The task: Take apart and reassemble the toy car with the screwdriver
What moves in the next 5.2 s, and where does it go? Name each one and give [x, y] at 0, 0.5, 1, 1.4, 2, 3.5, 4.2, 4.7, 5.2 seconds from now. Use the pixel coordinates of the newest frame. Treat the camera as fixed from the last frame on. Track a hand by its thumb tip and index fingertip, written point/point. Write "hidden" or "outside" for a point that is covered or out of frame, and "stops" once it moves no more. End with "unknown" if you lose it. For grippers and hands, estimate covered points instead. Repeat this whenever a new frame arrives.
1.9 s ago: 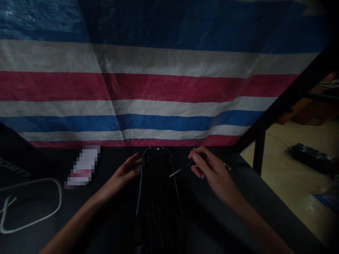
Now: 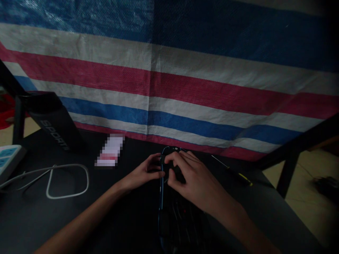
right hand: [170, 171]/[166, 168] [169, 172]/[165, 167] [167, 168]/[166, 168] [172, 173]/[164, 169] [168, 166]/[167, 168] [173, 172]/[169, 170] [172, 170]/[170, 170] [170, 173]/[169, 171] [175, 183]/[169, 192]

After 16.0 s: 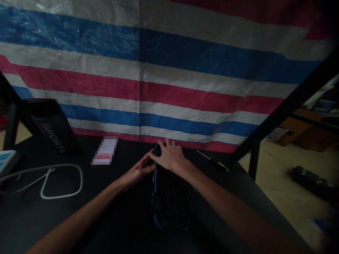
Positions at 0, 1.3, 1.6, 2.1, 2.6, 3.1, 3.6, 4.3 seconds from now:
black toy car chassis: [171, 186] [177, 195] [183, 179] [200, 185] [201, 188] [200, 187] stops
blue toy car body shell: [155, 185] [158, 188] [166, 186] stops
left hand: [156, 167]/[156, 149] [160, 168]/[154, 148] [159, 166]/[152, 147] [154, 163]/[149, 148] [156, 160]/[151, 147] stops
right hand: [150, 153]/[159, 141] [160, 175]/[159, 150] [179, 159]/[174, 147] [205, 168]/[197, 165] [206, 173]/[197, 165] stops

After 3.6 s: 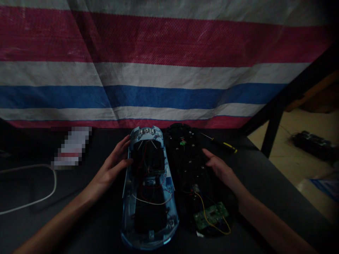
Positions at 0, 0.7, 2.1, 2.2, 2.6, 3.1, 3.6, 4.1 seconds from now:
left hand: [133, 156]/[131, 136] [133, 156]/[132, 137] [134, 157]/[133, 151] [134, 157]/[133, 152] [135, 157]/[133, 152] [132, 157]/[137, 142] [134, 158]/[140, 146] [134, 156]/[141, 148]

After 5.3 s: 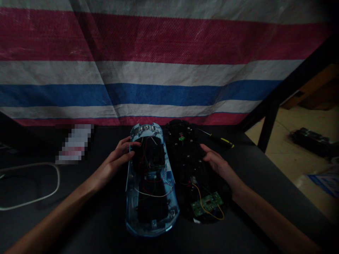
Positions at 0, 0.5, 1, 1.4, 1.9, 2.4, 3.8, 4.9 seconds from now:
black toy car chassis: [194, 168] [194, 168] [194, 168] [194, 168] [194, 168] [194, 168] [212, 175] [156, 183]
blue toy car body shell: [151, 177] [151, 177] [151, 177] [151, 179] [151, 180] [151, 182] [150, 179] [138, 180]
left hand: [135, 151]/[140, 145] [135, 151]/[140, 145] [135, 151]/[141, 145] [135, 152]/[141, 148] [135, 153]/[141, 146] [136, 154]/[143, 150] [136, 156]/[132, 152] [134, 159]/[133, 147]
right hand: [200, 158]/[193, 148] [201, 158]/[194, 149] [200, 158]/[196, 148] [200, 159]/[197, 151] [200, 158]/[196, 148] [201, 159]/[195, 150] [231, 163]/[195, 167] [136, 167]/[162, 125]

